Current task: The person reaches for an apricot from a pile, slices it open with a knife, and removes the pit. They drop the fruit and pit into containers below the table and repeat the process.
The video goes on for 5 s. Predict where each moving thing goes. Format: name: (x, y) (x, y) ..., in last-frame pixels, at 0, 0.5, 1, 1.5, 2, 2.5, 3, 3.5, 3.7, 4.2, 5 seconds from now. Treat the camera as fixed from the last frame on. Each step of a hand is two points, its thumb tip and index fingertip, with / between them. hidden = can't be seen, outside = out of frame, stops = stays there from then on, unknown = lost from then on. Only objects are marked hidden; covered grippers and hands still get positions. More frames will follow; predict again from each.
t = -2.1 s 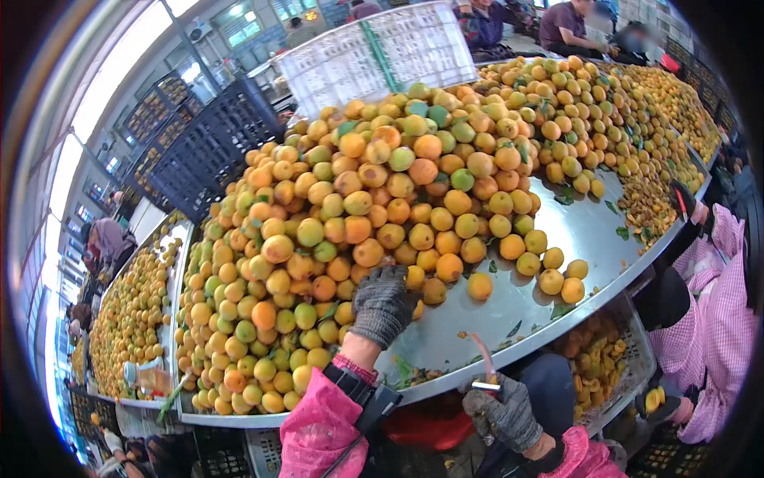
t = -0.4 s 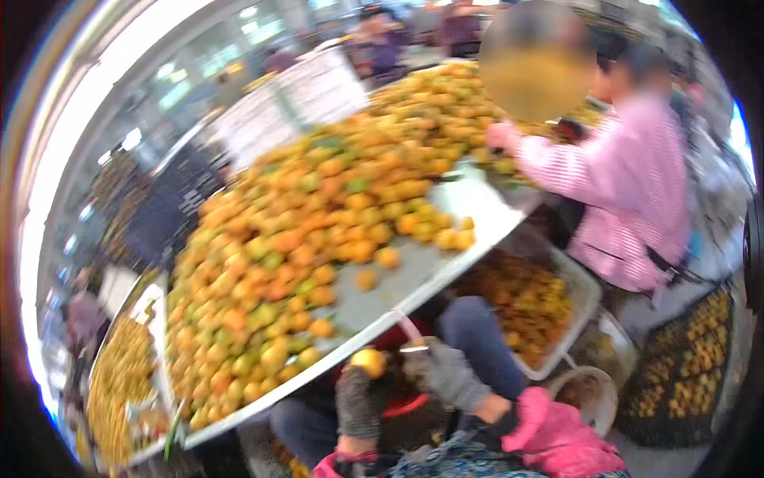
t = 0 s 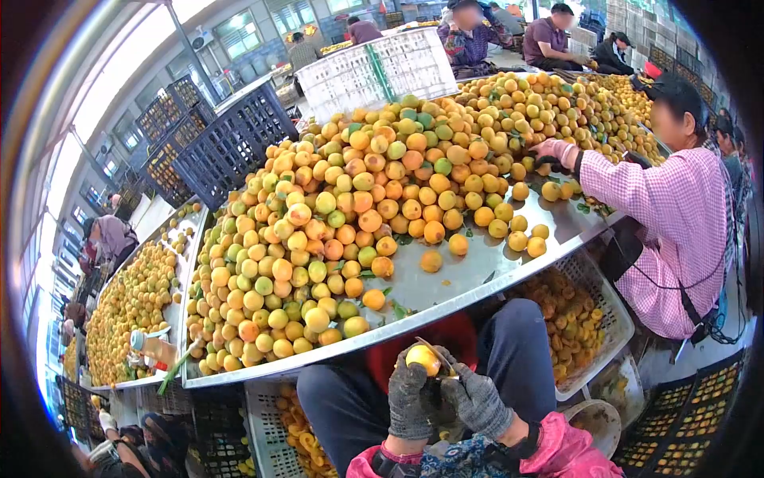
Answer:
curved knife with red handle: (451, 369) (452, 376) (447, 385) (447, 373) (437, 367) (425, 369) (424, 374) (432, 331) (414, 366) (413, 386) (419, 333)
yellow-orange apricot: (421, 360) (431, 371) (429, 382) (428, 366) (419, 358) (411, 363) (412, 369) (394, 358) (390, 362) (399, 387) (423, 390)
left hand: (414, 366)/(424, 349) (437, 376)/(430, 354) (433, 399)/(437, 369) (445, 376)/(430, 361) (434, 362)/(421, 347) (425, 369)/(413, 350) (424, 378)/(415, 361) (399, 356)/(404, 346) (369, 352)/(390, 343) (376, 373)/(401, 366) (410, 374)/(426, 366)
right hand: (443, 384)/(442, 356) (452, 392)/(451, 372) (446, 397)/(449, 380) (439, 389)/(440, 343) (433, 387)/(432, 337) (425, 388)/(418, 340) (427, 384)/(415, 350) (428, 341)/(423, 345) (406, 374)/(411, 377) (405, 399)/(416, 405) (403, 347)/(400, 344)

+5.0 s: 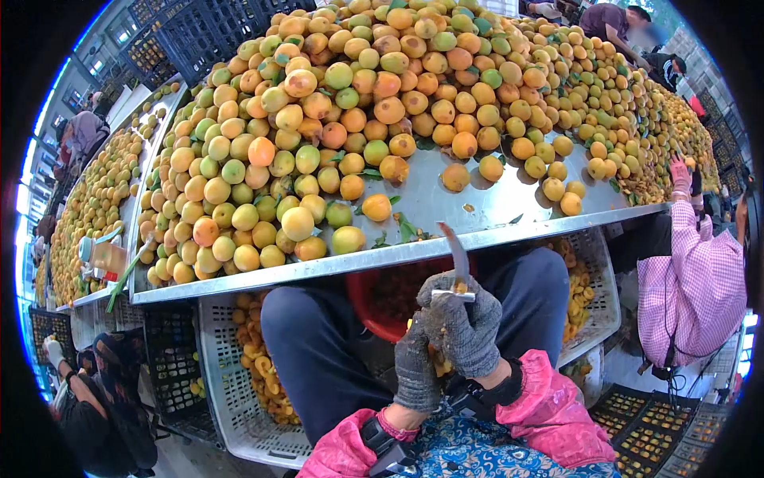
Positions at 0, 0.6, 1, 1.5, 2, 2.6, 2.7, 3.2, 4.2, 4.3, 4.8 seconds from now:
curved knife with red handle: (461, 277) (457, 236) (456, 225) (462, 222) (454, 237) (430, 329) (425, 340) (465, 303) (476, 250) (484, 242) (464, 277)
yellow-orange apricot: (430, 347) (436, 342) (435, 330) (435, 324) (411, 299) (402, 302) (404, 307) (335, 328) hidden hidden hidden
yellow-orange apricot: (376, 208) (376, 208) (376, 208) (376, 208) (376, 208) (376, 208) (376, 208) (376, 208) (386, 200) (398, 198) (439, 278)
left hand: (418, 322)/(437, 314) (427, 309)/(440, 295) (421, 298)/(439, 296) (416, 287)/(432, 292) (395, 274)/(410, 280) (371, 273)/(407, 282) (373, 277)/(414, 287) (323, 298)/(333, 296) (398, 211)/(382, 190) (408, 209)/(396, 184) (436, 272)/(445, 264)
right hand: (435, 294)/(427, 287) (449, 243)/(432, 264) (452, 229)/(439, 252) (458, 225)/(444, 250) (438, 247)/(424, 261) (425, 336)/(413, 306) (428, 348)/(411, 322) (425, 322)/(422, 305) (469, 273)/(465, 262) (479, 264)/(469, 257) (468, 305)/(462, 291)

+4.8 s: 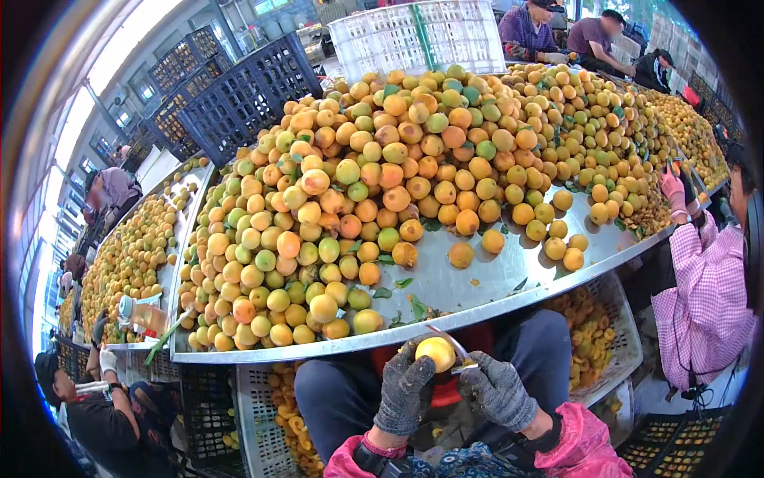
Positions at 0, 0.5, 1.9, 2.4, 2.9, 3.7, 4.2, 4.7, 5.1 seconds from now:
curved knife with red handle: (458, 351) (463, 372) (469, 370) (459, 383) (447, 389) (446, 380) (464, 369) (490, 327) (485, 321)
yellow-orange apricot: (434, 355) (440, 375) (452, 362) (443, 376) (427, 387) (435, 378) (428, 371) (440, 413) (461, 418)
left hand: (425, 354)/(440, 342) (443, 384)/(447, 363) (456, 382)/(453, 366) (457, 389)/(437, 361) (451, 398)/(425, 373) (449, 387)/(440, 366) (396, 365)/(431, 359) (423, 388)/(460, 395) (444, 397)/(463, 396)
right hand: (461, 375)/(458, 363) (464, 392)/(464, 378) (459, 392)/(463, 345) (453, 403)/(454, 352) (442, 414)/(445, 359) (452, 393)/(439, 355) (451, 378)/(442, 352) (482, 343)/(459, 324) (485, 324)/(457, 331)

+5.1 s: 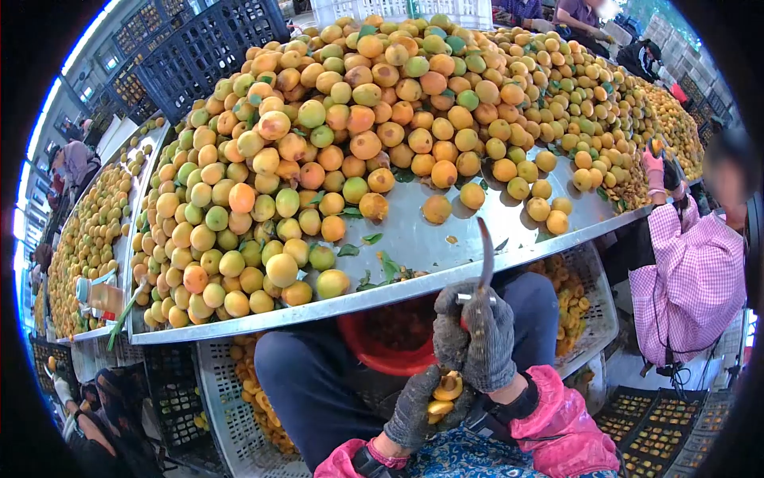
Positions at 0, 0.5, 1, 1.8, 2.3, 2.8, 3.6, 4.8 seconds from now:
curved knife with red handle: (482, 284) (452, 260) (429, 259) (408, 246) (397, 235) (447, 252) (441, 318) (514, 241)
yellow-orange apricot: (444, 394) (442, 380) (431, 373) (423, 369) (413, 368) (412, 349) (421, 367) hidden
left hand: (424, 371)/(444, 368) (436, 366)/(457, 365) (441, 365)/(443, 365) (427, 363)/(432, 346) (405, 349)/(416, 332) (418, 336)/(422, 331) (441, 360)/(429, 321) (460, 146)/(453, 111)
right hand: (485, 289)/(446, 297) (445, 266)/(426, 291) (421, 274)/(411, 287) (409, 252)/(401, 284) (408, 243)/(396, 278) (466, 238)/(435, 268) (427, 349)/(419, 337) (487, 252)/(478, 256)

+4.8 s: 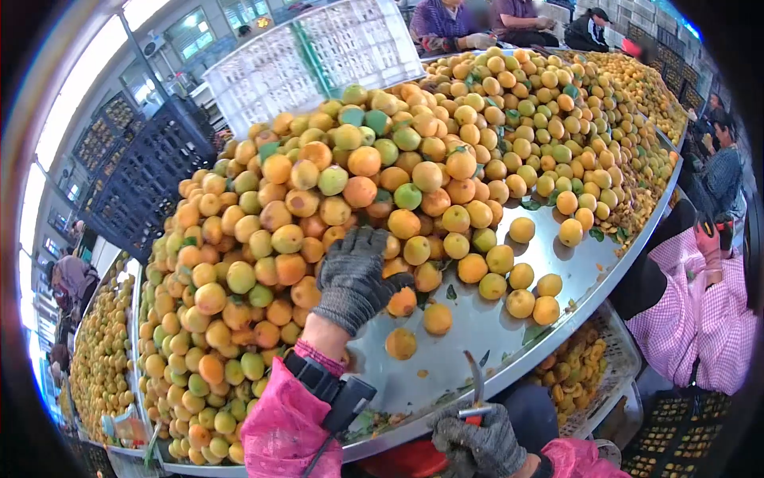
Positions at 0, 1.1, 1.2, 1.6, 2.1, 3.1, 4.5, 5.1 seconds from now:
curved knife with red handle: (477, 397) (439, 402) (434, 400) (418, 420) (403, 422) (417, 414) (206, 431) (201, 455)
left hand: (403, 279)/(384, 235) (265, 251)/(236, 221) (281, 235)/(248, 201) (303, 274)/(286, 260) (156, 436)/(155, 435) (175, 414)/(172, 418) (174, 412)/(175, 410) (179, 417)/(181, 420)
right hand: (443, 423)/(435, 424) (410, 424)/(408, 429) (405, 423)/(404, 436) (393, 425)/(398, 438) (385, 426)/(390, 428) (399, 419)/(400, 418) (200, 448)/(200, 430) (197, 465)/(186, 445)

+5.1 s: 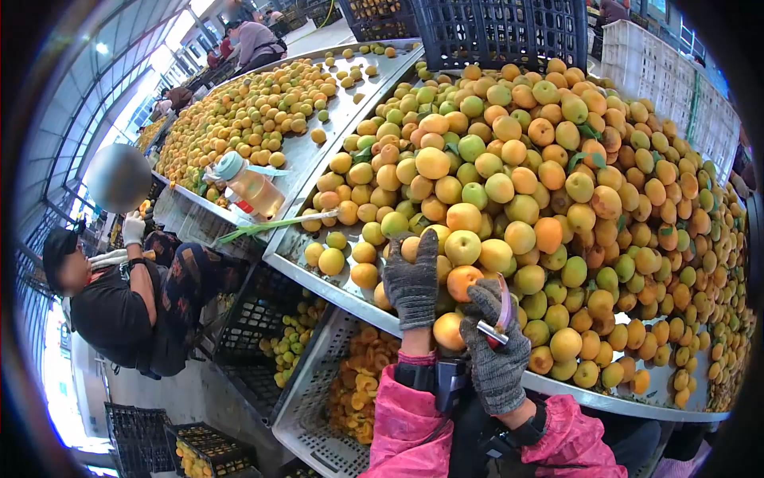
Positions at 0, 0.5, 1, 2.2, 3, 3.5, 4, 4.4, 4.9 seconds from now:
curved knife with red handle: (500, 323) (546, 327) (610, 316) (633, 345) stops
green onion stalk: (277, 223) (277, 223) (277, 223) (277, 223) (284, 205) (281, 193) (277, 198) stops
left hand: (427, 240)/(417, 242) (464, 243)/(441, 245) (551, 237)/(519, 228) (340, 240)/(327, 238) (317, 221)/(304, 208) (298, 189)/(292, 182) (338, 204)/(318, 193) (341, 209)/(337, 205) (399, 219)/(392, 206)
right hand: (461, 326)/(475, 293) (513, 328)/(518, 306) (583, 312)/(588, 301) (621, 337)/(613, 338) (615, 346)/(613, 340) (620, 345)/(616, 341) (611, 351)/(617, 339) (605, 352)/(610, 343) (614, 346)/(606, 343)

